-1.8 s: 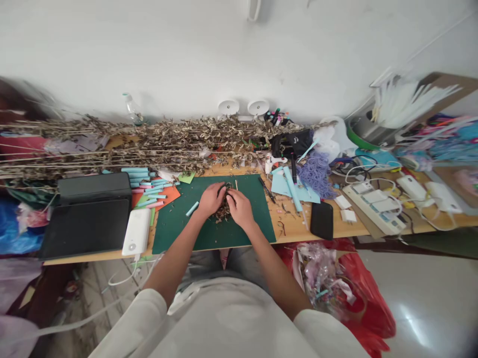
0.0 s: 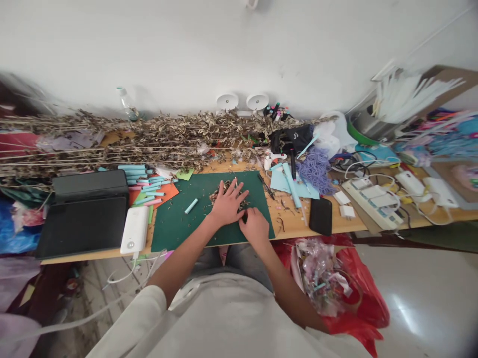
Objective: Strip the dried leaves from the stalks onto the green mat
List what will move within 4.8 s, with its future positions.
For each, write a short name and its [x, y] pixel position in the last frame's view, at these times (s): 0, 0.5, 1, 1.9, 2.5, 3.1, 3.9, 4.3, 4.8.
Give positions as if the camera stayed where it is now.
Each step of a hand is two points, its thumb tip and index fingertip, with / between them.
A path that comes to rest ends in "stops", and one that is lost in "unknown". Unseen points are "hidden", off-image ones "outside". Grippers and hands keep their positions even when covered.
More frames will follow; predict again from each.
pile of dried leaves: [228, 199] [221, 196] [220, 196] [228, 200] [231, 196] [218, 192] [227, 185] stops
thin bare stalk: [237, 189] [239, 196] [250, 189] [271, 193] stops
small light blue paper tube: [191, 206] [191, 206] [191, 206] [191, 206] [191, 206] [189, 199] [177, 206] stops
left hand: [245, 210]/[249, 194] [240, 200]/[243, 197] [239, 202]/[242, 194] [233, 204]/[229, 184] [236, 209]/[231, 184] [191, 204]/[192, 196] [225, 197]/[228, 185] [220, 201]/[222, 191] [225, 201]/[229, 193]
right hand: [244, 216]/[247, 216] [244, 214]/[245, 215] [258, 207]/[257, 208] [233, 185]/[226, 183] [238, 180]/[229, 181] [220, 198]/[217, 186] [231, 193]/[228, 184] [238, 200]/[237, 186] [238, 199]/[241, 186]

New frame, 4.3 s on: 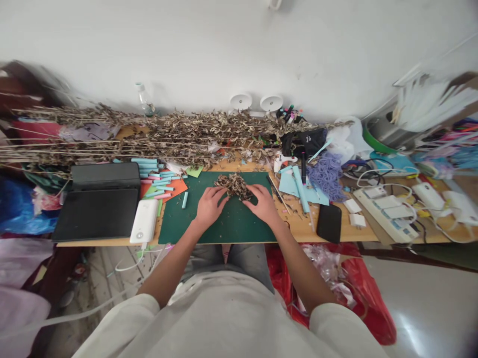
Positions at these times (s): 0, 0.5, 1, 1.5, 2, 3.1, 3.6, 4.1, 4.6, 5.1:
small clump of dried leaves and pods: hidden hidden [252, 190] [242, 197] [227, 207] [221, 209] [234, 206] [229, 210] stops
left hand: [228, 198]/[230, 188] [232, 198]/[237, 191] [226, 208]/[231, 201] [240, 193]/[243, 192] [228, 206]/[228, 201] [220, 208]/[221, 205] [233, 210]/[233, 203] [230, 213]/[230, 209] stops
right hand: [245, 199]/[246, 185] [246, 197]/[249, 185] [254, 190]/[252, 187] [246, 198]/[243, 195] [227, 214]/[226, 205] [226, 225]/[221, 223] [235, 206]/[234, 205] [230, 213]/[228, 208] [229, 213]/[227, 211] [237, 214]/[232, 212]

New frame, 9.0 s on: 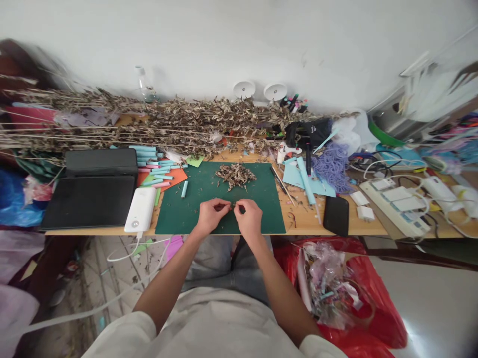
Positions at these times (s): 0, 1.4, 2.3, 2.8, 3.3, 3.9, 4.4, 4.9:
left hand: [231, 206]/[231, 204] [230, 203]/[232, 202] [233, 206]/[235, 202] [233, 206]/[239, 202] [228, 189]/[233, 169] [234, 185]/[236, 171] [235, 194]/[234, 178] [231, 208]/[232, 203]
right hand: [239, 205]/[234, 205] [240, 205]/[236, 204] [237, 206]/[232, 205] [241, 204]/[236, 204] [253, 190]/[253, 183] [253, 175]/[250, 172] [253, 182]/[253, 178] [233, 206]/[232, 200]

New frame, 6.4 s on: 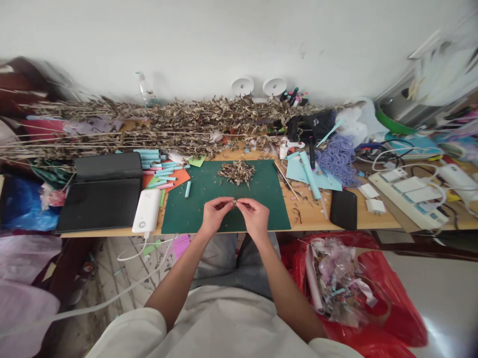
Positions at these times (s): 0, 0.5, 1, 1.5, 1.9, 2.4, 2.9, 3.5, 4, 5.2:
left hand: [234, 204]/[234, 199] [234, 205]/[234, 203] [233, 200]/[232, 198] [238, 203]/[239, 201] [234, 203]/[237, 204] [236, 203]/[237, 203] [235, 202]/[236, 198] [238, 204]/[236, 198] [238, 204]/[243, 201] [238, 202]/[242, 203]
right hand: [238, 202]/[237, 202] [237, 205]/[230, 204] [248, 199]/[243, 199] [245, 202]/[240, 202] [248, 201]/[246, 200] [243, 203]/[241, 199] [292, 242]/[296, 247] [240, 203]/[238, 202] [243, 203]/[237, 202] [247, 201]/[241, 200]

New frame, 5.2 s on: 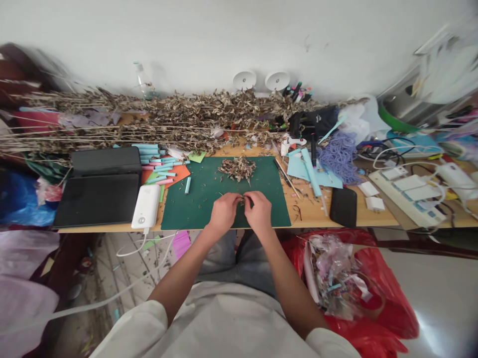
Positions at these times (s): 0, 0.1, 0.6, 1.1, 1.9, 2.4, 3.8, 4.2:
dried leafy sprig: hidden hidden hidden hidden hidden hidden [254, 159] [265, 151]
left hand: [238, 199]/[243, 199] [239, 196]/[242, 197] [240, 196]/[244, 197] [241, 194]/[242, 194] [238, 199]/[242, 198] [238, 185]/[239, 182] [237, 184]/[244, 181] [237, 182]/[242, 179]
right hand: [247, 197]/[241, 197] [248, 197]/[242, 196] [245, 197]/[240, 196] [249, 196]/[244, 193] [250, 197]/[245, 195] [250, 181]/[252, 183] [259, 159]/[257, 157] [268, 154]/[270, 151]

